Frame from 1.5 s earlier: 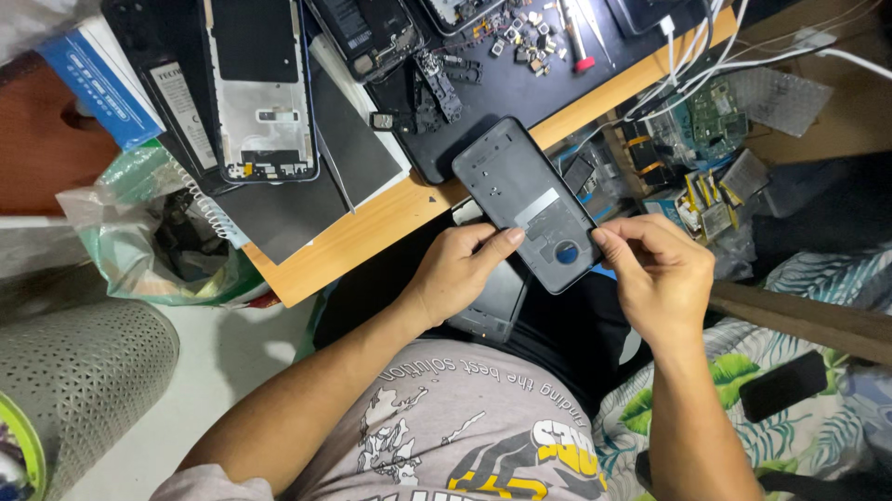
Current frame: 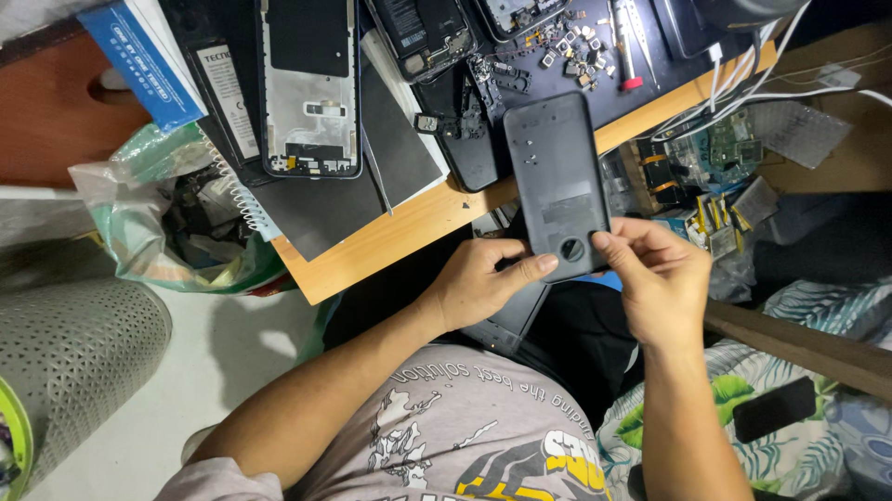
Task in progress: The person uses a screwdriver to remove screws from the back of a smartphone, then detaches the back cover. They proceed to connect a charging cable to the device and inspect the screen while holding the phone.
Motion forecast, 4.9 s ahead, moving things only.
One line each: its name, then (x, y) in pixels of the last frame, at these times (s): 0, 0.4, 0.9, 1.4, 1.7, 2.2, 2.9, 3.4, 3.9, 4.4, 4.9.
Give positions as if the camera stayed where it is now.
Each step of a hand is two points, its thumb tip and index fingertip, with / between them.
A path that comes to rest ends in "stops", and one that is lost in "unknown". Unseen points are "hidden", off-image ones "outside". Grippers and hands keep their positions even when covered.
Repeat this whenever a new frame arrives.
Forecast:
black smartphone with exposed back: (510, 306) (510, 306) (510, 306) (510, 306) (510, 306) (510, 306) (510, 306) (510, 306) (510, 306) (500, 310) (491, 300)
black phone back cover with round camera hole: (557, 186) (545, 209) (539, 214) (539, 212) (538, 212) (537, 212) (538, 212) (540, 204) (549, 192) (437, 119) (406, 103)
silver screwdriver with red cap: (623, 45) (623, 45) (636, 57) (686, 184) (657, 184) (635, 182) (623, 172) (613, 179) (601, 184) (489, 100) (439, 77)
left hand: (552, 261)/(549, 259) (533, 265)/(528, 269) (527, 268)/(513, 278) (526, 266)/(512, 281) (526, 267)/(511, 277) (525, 265)/(513, 277) (526, 264)/(520, 270) (531, 258)/(518, 267) (537, 271)/(527, 268) (515, 328)/(527, 277) (510, 314)/(521, 271)
right hand: (601, 238)/(602, 225) (603, 214)/(603, 215) (633, 72)/(648, 70) (736, 178)/(717, 191) (691, 190)/(690, 189) (616, 180)/(662, 192) (609, 175)/(649, 182) (621, 183)/(653, 179) (593, 183)/(643, 181) (482, 100)/(528, 85) (437, 78)/(477, 62)

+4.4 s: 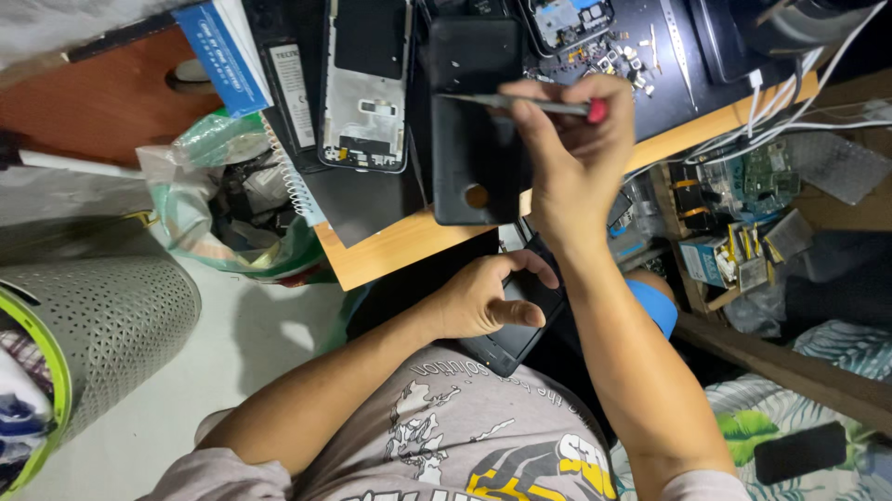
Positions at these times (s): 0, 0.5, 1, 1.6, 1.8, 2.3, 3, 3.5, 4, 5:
black smartphone with exposed back: (524, 309) (518, 300) (516, 299) (527, 285) (543, 297) (574, 318) (574, 319) (576, 320) (581, 306) (587, 299)
black phone back cover with round camera hole: (477, 121) (447, 104) (457, 104) (464, 115) stops
silver screwdriver with red cap: (530, 104) (483, 80) (490, 84) (659, 189) (671, 272) (647, 314) (648, 314) (646, 315) (662, 334) (660, 334)
left hand: (536, 329)/(549, 283) (532, 315)/(544, 277) (532, 311)/(541, 277) (531, 285)/(526, 202) (548, 288)/(545, 222) (577, 298)/(586, 266) (581, 297)/(589, 272) (582, 298)/(592, 271) (583, 299)/(583, 259) (578, 296)/(580, 268)
right hand: (522, 104)/(568, 93) (480, 81)/(521, 69) (485, 84)/(528, 73) (663, 193)/(697, 198) (696, 278)/(715, 285) (633, 312)/(680, 317) (634, 312)/(681, 319) (633, 314)/(677, 322) (633, 329)/(677, 342) (637, 322)/(665, 319)

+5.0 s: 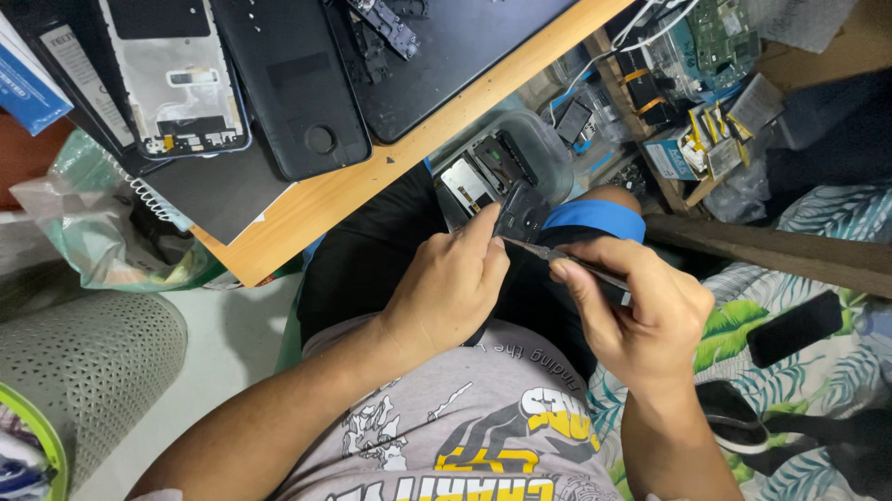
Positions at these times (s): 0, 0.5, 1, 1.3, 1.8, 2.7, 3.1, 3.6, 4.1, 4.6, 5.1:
black smartphone with exposed back: (507, 242) (510, 243) (510, 242) (507, 243) (507, 238) (488, 267) (484, 266) (480, 226) (511, 236) (502, 242) (515, 242)
silver screwdriver with red cap: (571, 264) (571, 265) (571, 265) (571, 269) (559, 262) (359, 66) (373, 63) (584, 219) (601, 251) (592, 265) (595, 258)
left hand: (499, 242)/(500, 210) (497, 242)/(497, 212) (497, 243)/(498, 213) (496, 241)/(496, 211) (492, 238)/(494, 214) (498, 236)/(483, 200) (492, 240)/(477, 178) (487, 220)/(493, 195) (523, 237)/(525, 223) (516, 237)/(513, 232) (532, 262)/(533, 204)
right hand: (557, 255)/(581, 246) (559, 270)/(584, 262) (562, 279)/(594, 264) (560, 287)/(590, 265) (552, 269)/(582, 264) (350, 65)/(347, 53) (376, 73)/(382, 58) (592, 225)/(605, 212) (611, 257)/(622, 246) (601, 273)/(610, 280) (600, 262)/(620, 255)

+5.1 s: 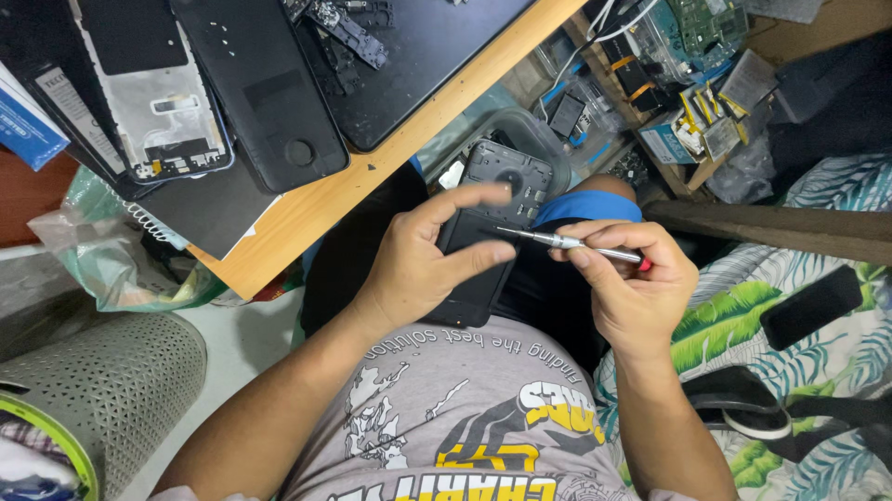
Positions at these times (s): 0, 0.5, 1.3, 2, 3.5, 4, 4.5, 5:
black smartphone with exposed back: (486, 234) (480, 232) (485, 222) (480, 223) (456, 243) (456, 239) (432, 247) (465, 220)
silver screwdriver with red cap: (574, 245) (567, 259) (542, 246) (565, 243) (352, 48) (274, 16) (329, 27) (585, 196)
left hand: (505, 252)/(502, 195) (482, 229)/(459, 148) (487, 229)/(470, 161) (484, 230)/(468, 174) (468, 232)/(448, 168) (473, 239)/(437, 159) (447, 219)/(419, 145) (467, 201)/(479, 186)
right hand: (579, 249)/(598, 240) (564, 261)/(592, 260) (550, 256)/(561, 252) (546, 234)/(571, 216) (350, 46)/(371, 30) (264, 18)/(278, 11) (321, 33)/(348, 11) (574, 198)/(614, 191)

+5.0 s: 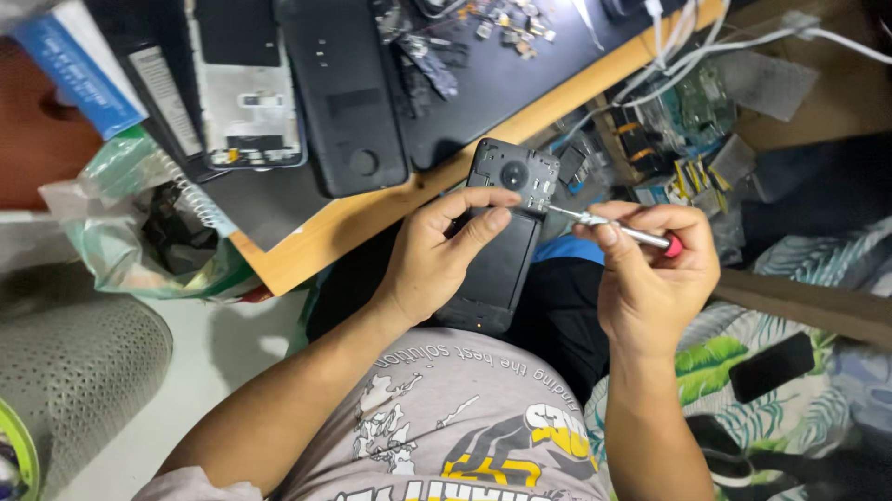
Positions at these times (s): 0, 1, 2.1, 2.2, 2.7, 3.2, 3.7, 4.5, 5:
black smartphone with exposed back: (498, 237) (521, 247) (518, 248) (519, 249) (524, 253) (523, 270) (515, 274) (490, 262) (486, 267)
silver screwdriver with red cap: (613, 227) (619, 258) (654, 257) (657, 255) (652, 247) (655, 249) (648, 246) (611, 228) (535, 132)
left hand: (503, 219)/(513, 207) (536, 236)/(533, 233) (520, 250)/(509, 178) (522, 251)/(511, 179) (526, 257)/(513, 185) (524, 279)/(513, 211) (517, 283)/(503, 217) (495, 267)/(478, 201) (488, 264)/(470, 197)
right hand: (604, 228)/(640, 225) (611, 259)/(645, 253) (647, 254)/(685, 262) (647, 253)/(688, 261) (637, 248)/(674, 256) (647, 239)/(674, 233) (643, 240)/(679, 229) (601, 220)/(636, 228) (518, 123)/(561, 124)

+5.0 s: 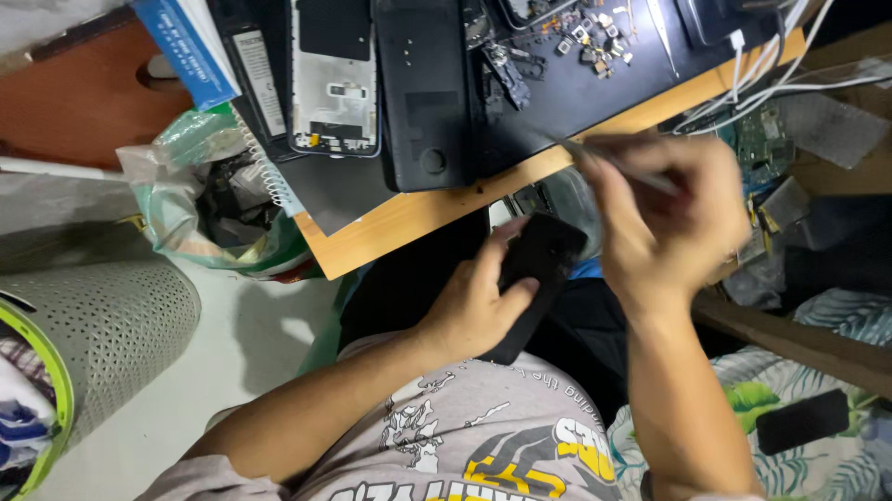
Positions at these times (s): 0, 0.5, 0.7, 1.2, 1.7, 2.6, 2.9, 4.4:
black smartphone with exposed back: (530, 285) (535, 284) (532, 285) (536, 259) (565, 270) (565, 259) (552, 263) (555, 256)
silver screwdriver with red cap: (613, 163) (479, 73) (476, 68) (645, 250) (645, 295) (641, 297) (667, 297) (670, 262)
left hand: (532, 283)/(523, 215) (535, 302)/(524, 216) (534, 299)/(537, 231) (540, 257)/(549, 240) (572, 273)/(575, 271) (577, 290)/(577, 249) (550, 274)/(531, 186) (548, 274)/(551, 205)
right hand: (596, 152)/(641, 158) (461, 70)/(481, 66) (468, 68)/(486, 63) (641, 250)/(673, 254) (649, 297)/(674, 298) (640, 303)/(674, 301) (663, 296)/(699, 310) (651, 239)/(695, 237)

